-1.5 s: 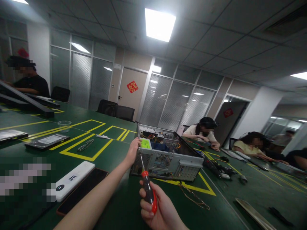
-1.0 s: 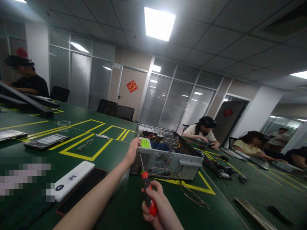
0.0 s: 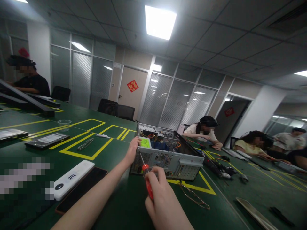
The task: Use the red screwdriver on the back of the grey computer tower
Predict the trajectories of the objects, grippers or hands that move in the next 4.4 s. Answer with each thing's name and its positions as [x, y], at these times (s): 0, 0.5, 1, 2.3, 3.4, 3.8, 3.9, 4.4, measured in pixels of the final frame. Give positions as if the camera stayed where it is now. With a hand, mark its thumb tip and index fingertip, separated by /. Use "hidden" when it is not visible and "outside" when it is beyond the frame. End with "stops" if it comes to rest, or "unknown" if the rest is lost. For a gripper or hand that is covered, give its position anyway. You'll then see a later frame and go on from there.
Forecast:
red and black screwdriver: [147, 174] [150, 172] [150, 168] [148, 174] [150, 169] [154, 167] [154, 166] [148, 170]
right hand: [153, 196]/[142, 178] [147, 179]/[148, 172] [151, 177]/[150, 172] [146, 184]/[147, 173] [149, 175]/[153, 175] [161, 169]/[160, 170] [159, 170]/[160, 168] [148, 177]/[149, 172]

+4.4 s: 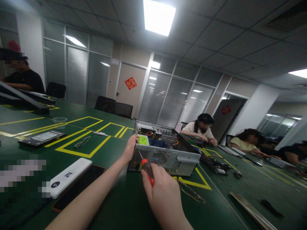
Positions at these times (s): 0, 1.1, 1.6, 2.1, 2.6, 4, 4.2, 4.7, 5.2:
red and black screwdriver: [146, 167] [144, 166] [146, 168] [170, 168] [165, 164] [160, 166] stops
right hand: [146, 173]/[147, 169] [150, 183]/[142, 170] [145, 176]/[148, 174] [173, 173]/[173, 171] [168, 169]/[168, 170] [164, 176]/[159, 160] [162, 169]/[160, 157] [160, 171]/[159, 159] [161, 170]/[159, 157]

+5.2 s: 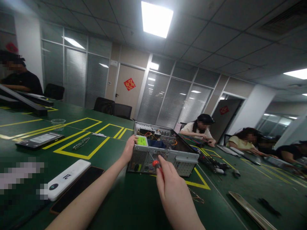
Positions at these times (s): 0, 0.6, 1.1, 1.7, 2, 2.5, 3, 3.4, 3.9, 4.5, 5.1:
red and black screwdriver: [157, 165] [157, 168] [147, 167] [145, 166] [145, 166] [142, 165] [144, 169] stops
right hand: [159, 170]/[157, 157] [159, 179]/[153, 164] [153, 181]/[144, 167] [150, 180]/[142, 168] [151, 179]/[143, 168] [139, 182]/[135, 166] [140, 179]/[145, 164] [144, 183]/[141, 168] [138, 180]/[138, 169] [145, 178]/[141, 163] [145, 181]/[142, 162]

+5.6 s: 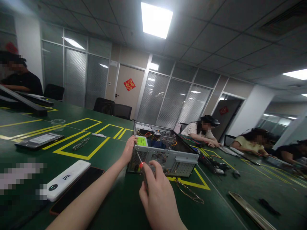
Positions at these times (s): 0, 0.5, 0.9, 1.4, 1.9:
right hand: [150, 184]/[143, 165] [144, 179]/[140, 169] [144, 190]/[136, 176] [147, 185]/[145, 174] [146, 181]/[142, 173]

